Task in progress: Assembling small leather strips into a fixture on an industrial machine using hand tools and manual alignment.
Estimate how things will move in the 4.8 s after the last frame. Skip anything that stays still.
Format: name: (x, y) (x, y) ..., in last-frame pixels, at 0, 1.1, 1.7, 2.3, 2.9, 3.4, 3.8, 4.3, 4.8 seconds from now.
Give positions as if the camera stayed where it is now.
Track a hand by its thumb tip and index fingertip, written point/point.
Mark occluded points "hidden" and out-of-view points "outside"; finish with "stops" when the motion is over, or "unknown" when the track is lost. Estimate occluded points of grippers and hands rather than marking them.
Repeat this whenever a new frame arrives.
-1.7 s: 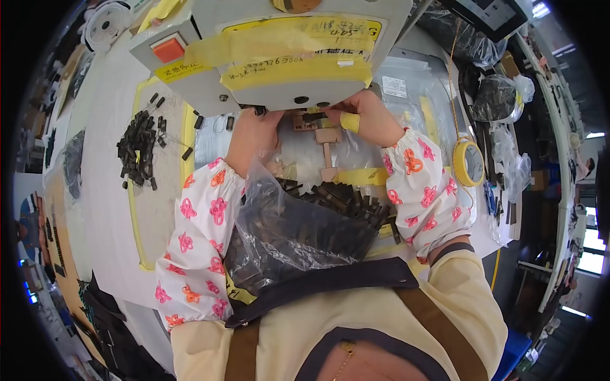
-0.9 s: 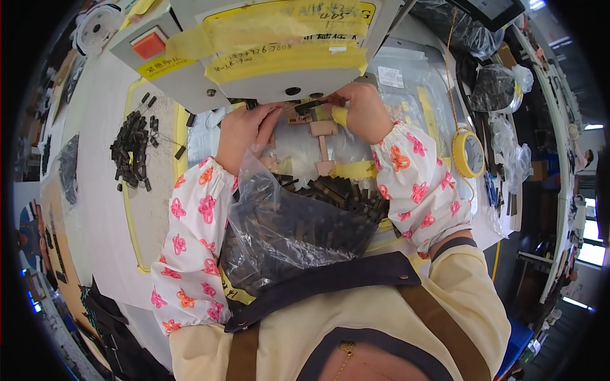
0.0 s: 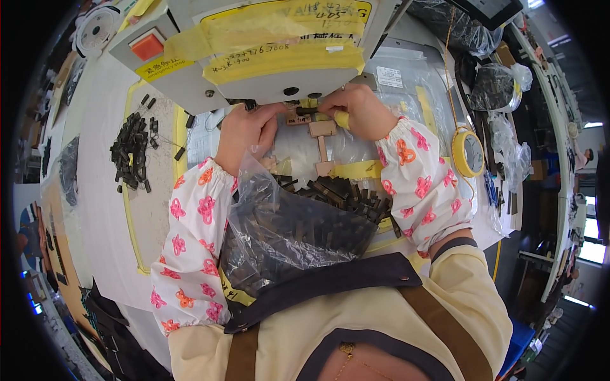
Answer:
left hand: (270, 113)/(279, 107) (270, 122)/(289, 113) (279, 121)/(299, 113) (271, 120)/(285, 110) (267, 118)/(281, 108) (264, 113)/(278, 105) (216, 118)/(224, 105) (264, 118)/(275, 105) (262, 114)/(265, 105)
right hand: (332, 114)/(325, 109) (325, 116)/(310, 110) (323, 118)/(310, 112) (322, 116)/(310, 112) (322, 109)/(308, 108) (320, 111)/(308, 108) (333, 185)/(336, 175) (323, 189)/(321, 179) (316, 188)/(316, 183)

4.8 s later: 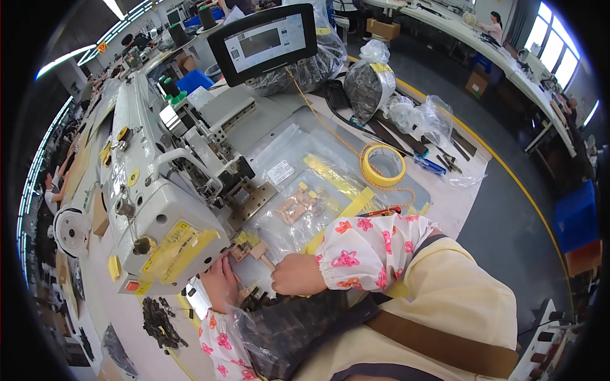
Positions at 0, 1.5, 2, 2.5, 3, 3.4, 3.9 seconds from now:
left hand: (227, 260)/(225, 252) (233, 262)/(237, 250) (238, 259)/(244, 247) (239, 263)/(244, 252) (232, 258)/(238, 252) (233, 261)/(239, 252) (237, 261)/(244, 246)
right hand: (294, 286)/(291, 282) (266, 229)/(258, 229) (269, 232)/(259, 233) (264, 242)/(255, 241) (266, 235)/(253, 238) (267, 238)/(255, 240) (256, 239)/(248, 235)

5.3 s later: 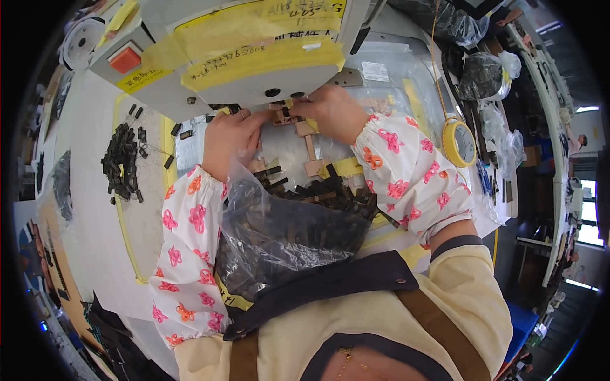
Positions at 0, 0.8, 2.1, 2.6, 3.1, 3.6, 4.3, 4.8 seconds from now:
small dark leather strip: hidden hidden hidden (281, 132) (295, 120) (295, 110) (292, 112) (287, 114)
left hand: (256, 126)/(269, 114) (250, 123)/(267, 109) (182, 138)/(173, 121) (264, 114)/(268, 102) (270, 117)/(271, 98) (263, 112)/(263, 99) (253, 121)/(266, 109) (262, 126)/(273, 117)
right hand: (307, 114)/(296, 113) (307, 111)/(294, 110) (339, 187)/(333, 181) (297, 131)/(292, 126) (309, 122)/(305, 113) (313, 113)/(310, 104) (313, 115)/(305, 110) (310, 120)/(297, 113)

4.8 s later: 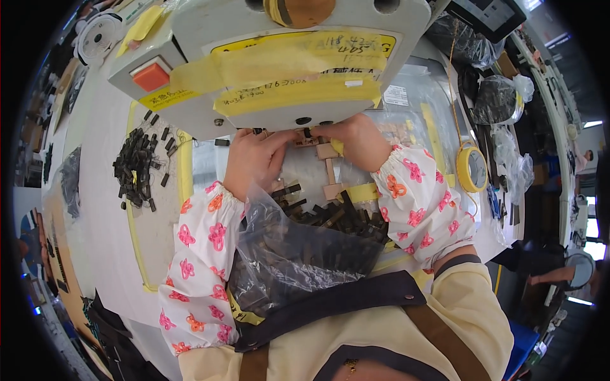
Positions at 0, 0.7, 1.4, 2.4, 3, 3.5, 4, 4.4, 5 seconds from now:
small dark leather strip: hidden hidden hidden hidden hidden (326, 134) (314, 127) (310, 134) (314, 131)
left hand: (281, 144)/(293, 136) (282, 152)/(302, 134) (277, 139)/(292, 130) (270, 133)/(281, 124) (276, 136)/(284, 122) (275, 137)/(282, 125) (277, 134)/(281, 125) (277, 128)/(279, 122) (281, 141)/(296, 130)
right hand: (329, 140)/(317, 133) (327, 137)/(316, 132) (330, 132)/(315, 127) (333, 136)/(317, 130) (349, 204)/(349, 194) (340, 134)/(331, 124) (334, 140)/(332, 134) (341, 136)/(333, 131) (340, 134)/(334, 128)

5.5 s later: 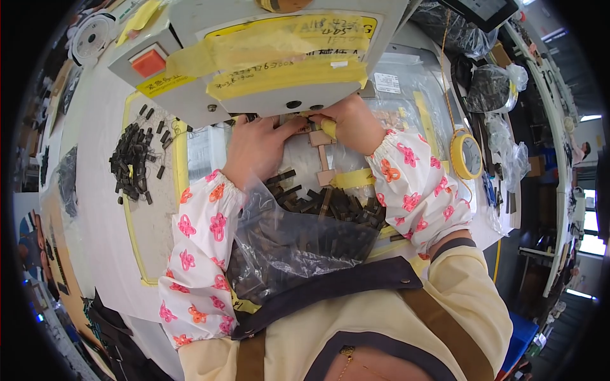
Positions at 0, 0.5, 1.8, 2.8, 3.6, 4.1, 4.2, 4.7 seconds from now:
small dark leather strip: (309, 120) (301, 119) (297, 116) (305, 114) hidden hidden hidden hidden
small dark leather strip: (398, 237) (398, 237) (398, 237) (398, 237) (393, 238) (381, 178) (335, 145) (308, 120)
left hand: (281, 135)/(299, 123) (272, 130)/(285, 122) (260, 129)/(275, 115) (259, 130)/(274, 113) (269, 121)/(273, 108) (269, 114)/(276, 106) (266, 118)/(273, 106) (276, 123)/(275, 116)
right hand: (322, 122)/(312, 116) (322, 125)/(309, 121) (320, 118)/(306, 117) (341, 127)/(326, 121) (405, 242)/(407, 238) (398, 178)/(399, 170) (358, 145)/(356, 135) (329, 123)/(323, 117)

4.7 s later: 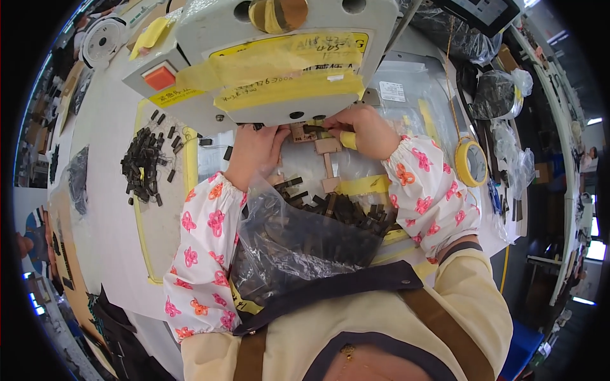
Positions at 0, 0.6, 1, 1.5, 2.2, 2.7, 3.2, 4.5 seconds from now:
left hand: (283, 131)/(283, 124) (280, 132)/(287, 124) (284, 138)/(298, 129) (293, 144)/(301, 134) (285, 131)/(286, 129) (286, 135)/(296, 128) (283, 139)/(298, 132) (284, 155)/(306, 132)
right hand: (336, 132)/(330, 126) (335, 128)/(329, 122) (340, 133)/(330, 125) (337, 133)/(330, 125) (327, 139)/(321, 131) (340, 132)/(331, 127) (331, 135)/(318, 128) (330, 133)/(317, 127)

